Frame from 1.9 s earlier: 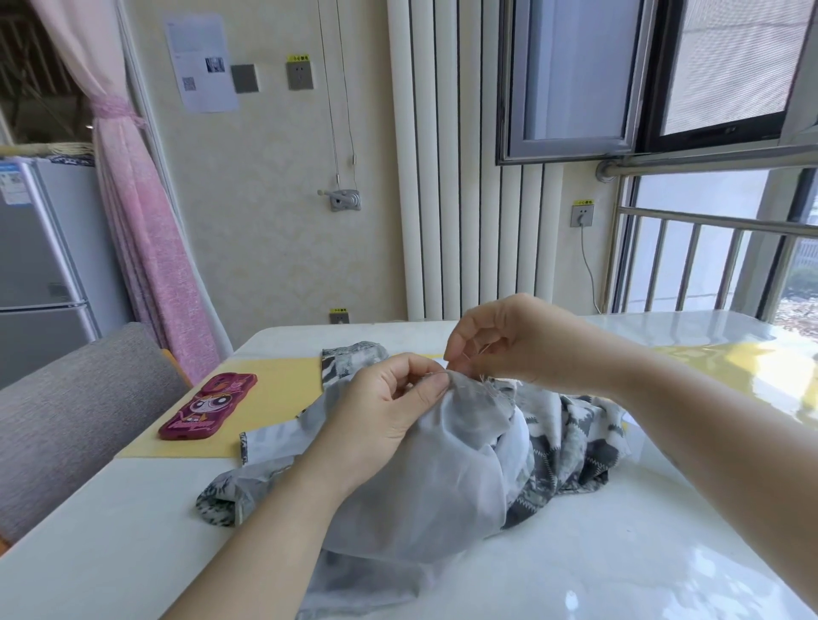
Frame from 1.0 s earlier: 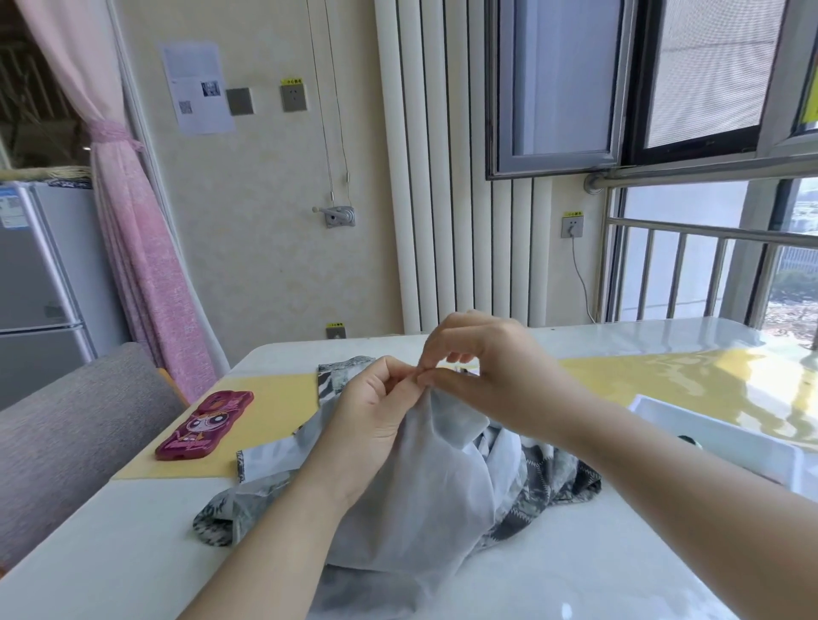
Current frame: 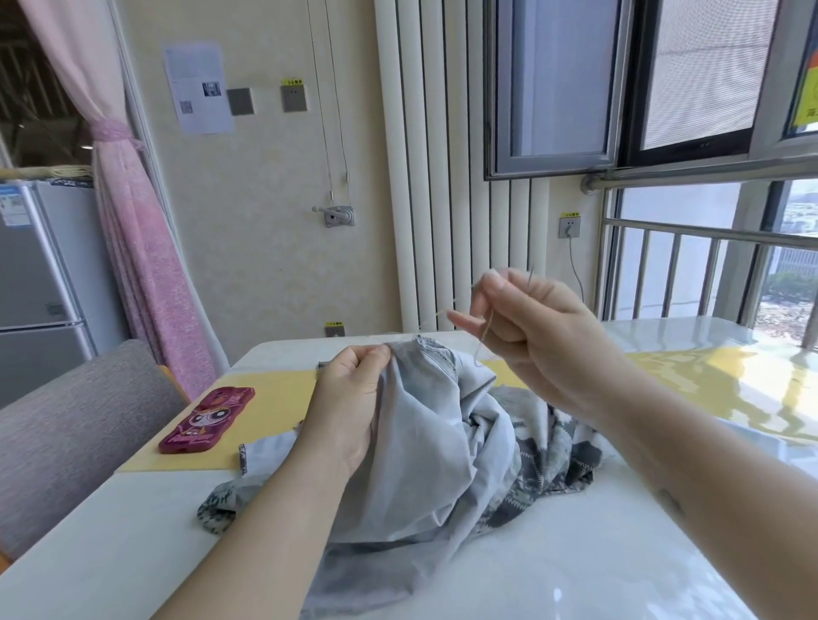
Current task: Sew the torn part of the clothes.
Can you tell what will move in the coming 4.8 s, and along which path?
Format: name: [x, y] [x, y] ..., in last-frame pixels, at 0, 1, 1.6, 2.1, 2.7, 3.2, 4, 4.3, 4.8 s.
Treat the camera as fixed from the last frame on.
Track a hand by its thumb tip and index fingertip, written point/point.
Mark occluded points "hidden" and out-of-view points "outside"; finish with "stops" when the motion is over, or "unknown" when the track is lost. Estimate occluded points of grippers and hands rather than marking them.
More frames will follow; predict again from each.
sewing needle with white thread: [521, 286] hidden hidden [447, 335] hidden hidden hidden hidden [482, 378]
left hand: [388, 346]/[393, 352] [390, 346]/[393, 355] [402, 350]/[404, 357] [389, 352]/[393, 360] [400, 346]/[407, 358] [418, 379]/[411, 387] [428, 393]/[428, 399] [424, 382]/[429, 393] [419, 375]/[428, 380]
right hand: [474, 280]/[470, 322] [420, 462]/[462, 476] [408, 374]/[427, 385] [440, 316]/[455, 324] [423, 354]/[431, 329] [462, 360]/[470, 362] [476, 370]/[493, 376] [474, 372]/[490, 380] [471, 344]/[442, 366]

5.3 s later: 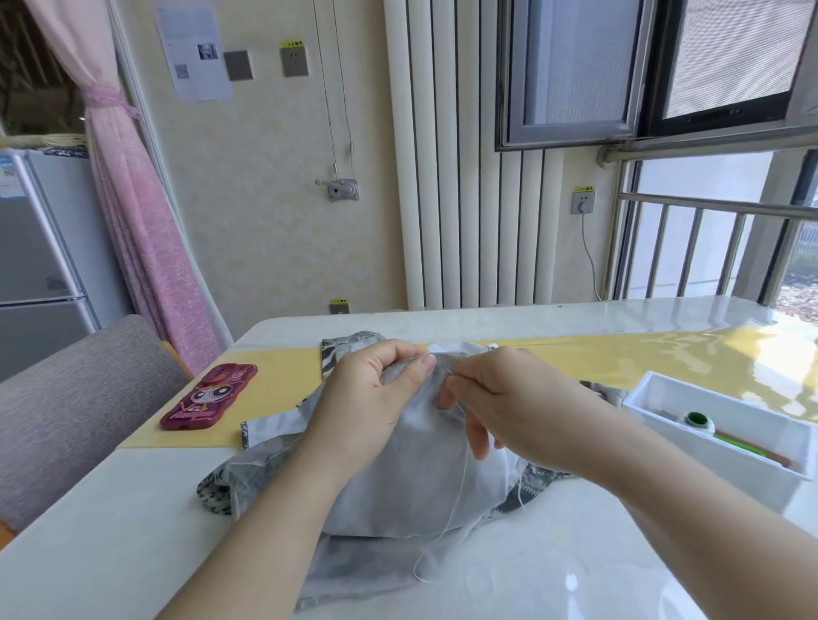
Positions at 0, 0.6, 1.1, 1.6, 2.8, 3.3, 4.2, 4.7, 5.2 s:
sewing needle with white thread: [446, 373] [442, 368] [441, 365] hidden [445, 373] [515, 289] [477, 294] [552, 258] [544, 288]
left hand: [429, 355]/[438, 360] [432, 357]/[435, 364] [437, 364]/[447, 377] [431, 348]/[444, 359] [436, 357]/[447, 357] [430, 363]/[443, 363] [417, 345]/[433, 353] stops
right hand: [455, 378]/[440, 414] [455, 377]/[448, 417] [445, 373]/[450, 410] [432, 423]/[419, 386] [464, 325]/[464, 367] [500, 282]/[501, 287] [481, 305]/[485, 322] [536, 256]/[534, 265] [537, 287]/[538, 304]

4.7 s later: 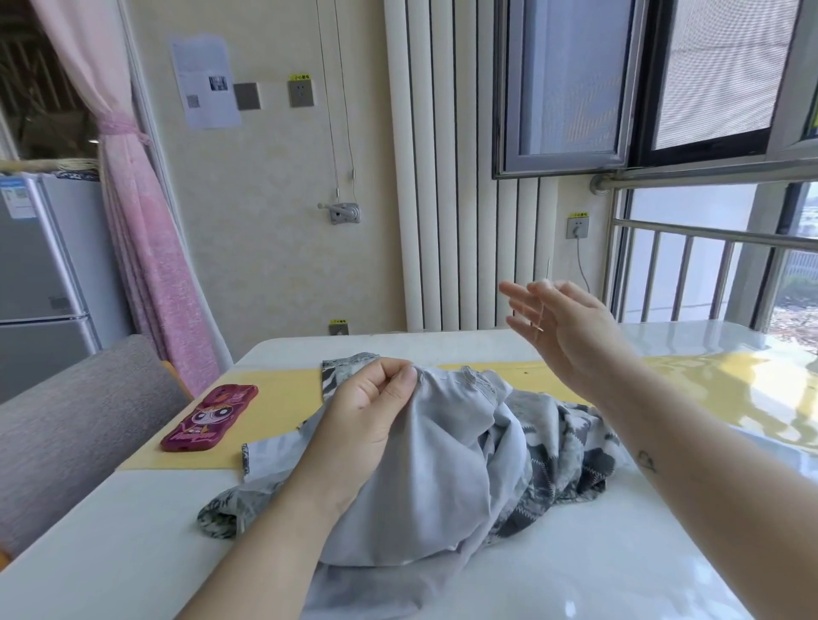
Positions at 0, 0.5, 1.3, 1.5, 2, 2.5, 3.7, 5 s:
sewing needle with white thread: [546, 288] [539, 315] [485, 386] [494, 402] [459, 396] [465, 404] [422, 412] hidden
left hand: [423, 368]/[428, 378] [420, 370]/[431, 379] [441, 398]/[444, 411] [448, 416]/[451, 421] [442, 410]/[450, 418] [440, 410]/[448, 417] [427, 391]/[434, 399] [412, 368]/[417, 382]
right hand: [530, 285]/[528, 294] [532, 314]/[533, 330] [480, 398]/[491, 395] [495, 419]/[506, 417] [480, 398]/[461, 401] [502, 393]/[467, 414] [500, 345]/[498, 347] [457, 341]/[471, 339]

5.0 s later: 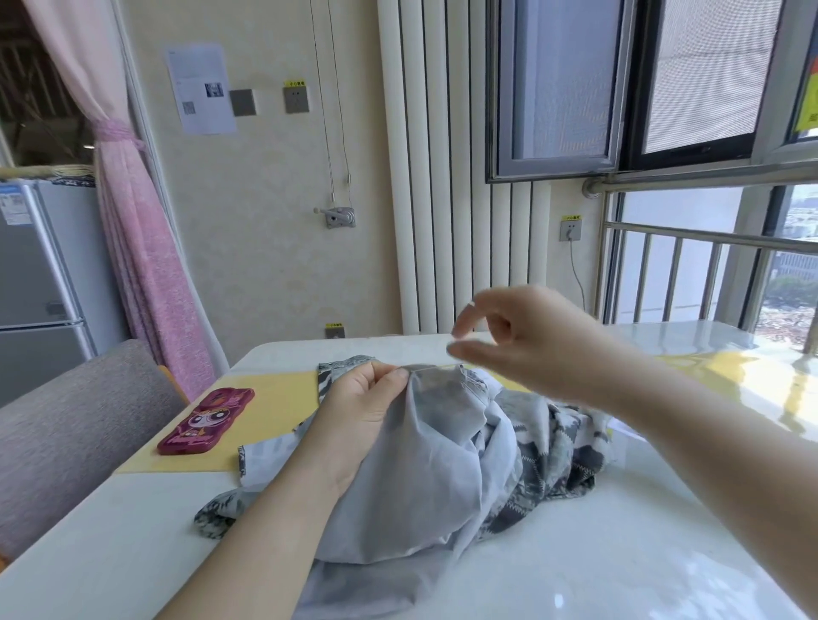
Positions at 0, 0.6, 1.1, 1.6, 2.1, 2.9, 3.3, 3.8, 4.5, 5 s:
grey patterned garment: [419, 483] [415, 488] [406, 497] [406, 495] [399, 492] [400, 494] [406, 491] [411, 486] [419, 488] [419, 488]
sewing needle with white thread: hidden [447, 338] [447, 368] [488, 309] [472, 420] hidden hidden hidden hidden hidden
left hand: [405, 368]/[410, 381] [407, 369]/[415, 386] [418, 366]/[420, 383] [411, 369]/[414, 386] [386, 363]/[390, 377] [400, 361]/[404, 380] [398, 368]/[402, 382] [400, 371]/[403, 386] [416, 387]/[419, 388] [419, 386]/[417, 388]
right hand: [447, 341]/[461, 339] [428, 287]/[459, 337] [410, 395]/[428, 391] [433, 324]/[453, 340] [432, 463]/[451, 480] [412, 391]/[434, 409] [457, 349]/[463, 358] [448, 358]/[454, 367] [475, 365]/[478, 374] [479, 365]/[481, 372]

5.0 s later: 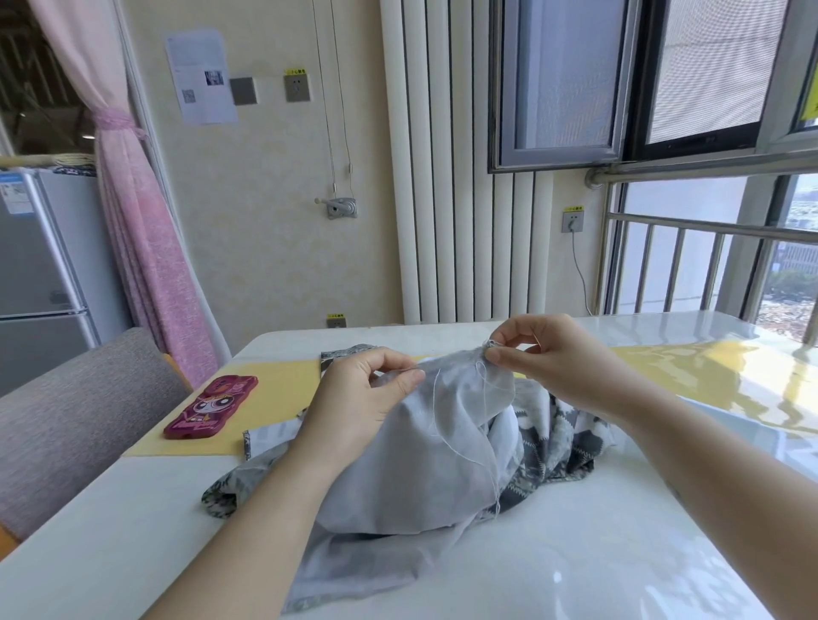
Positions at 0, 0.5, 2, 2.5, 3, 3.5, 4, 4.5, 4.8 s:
grey patterned garment: [422, 468] [422, 468] [410, 470] [408, 470] [409, 472] [416, 479] [407, 471] stops
sewing needle with white thread: hidden hidden [441, 385] [437, 383] [438, 383] [440, 387] [415, 358] [415, 361] [410, 355]
left hand: [421, 370]/[420, 371] [423, 365]/[428, 371] [421, 367]/[425, 372] [419, 365]/[423, 371] [422, 368]/[426, 372] [435, 382]/[444, 392] [408, 360]/[413, 365] [403, 357]/[408, 362] [402, 353]/[408, 357]
right hand: [481, 349]/[483, 356] [500, 321]/[502, 308] [458, 400]/[437, 426] [459, 396]/[438, 423] [459, 398]/[438, 424] [447, 396]/[440, 425] [431, 415]/[427, 400] [436, 404]/[436, 397] [428, 405]/[428, 395]

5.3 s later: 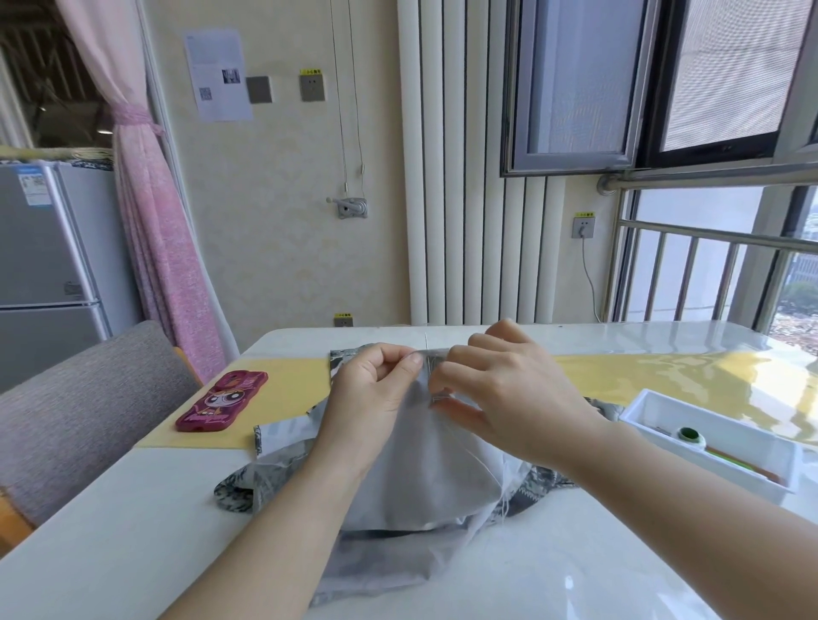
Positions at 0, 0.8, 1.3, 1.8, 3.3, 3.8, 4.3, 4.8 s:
sewing needle with white thread: [427, 350] [416, 351] [435, 330] [468, 299] [504, 306] [453, 358] [492, 365] [500, 357]
left hand: [417, 353]/[422, 358] [417, 361]/[421, 365] [419, 366]/[426, 368] [407, 355]/[414, 360] [411, 360]/[416, 365] [406, 351]/[419, 356] [431, 390]/[431, 393] [429, 372]/[429, 382]
right hand: [432, 390]/[442, 391] [459, 284]/[455, 326] [424, 343]/[428, 350] [477, 309]/[481, 323] [513, 311]/[509, 321] [453, 371]/[469, 368] [493, 381]/[505, 374] [507, 383]/[514, 371]

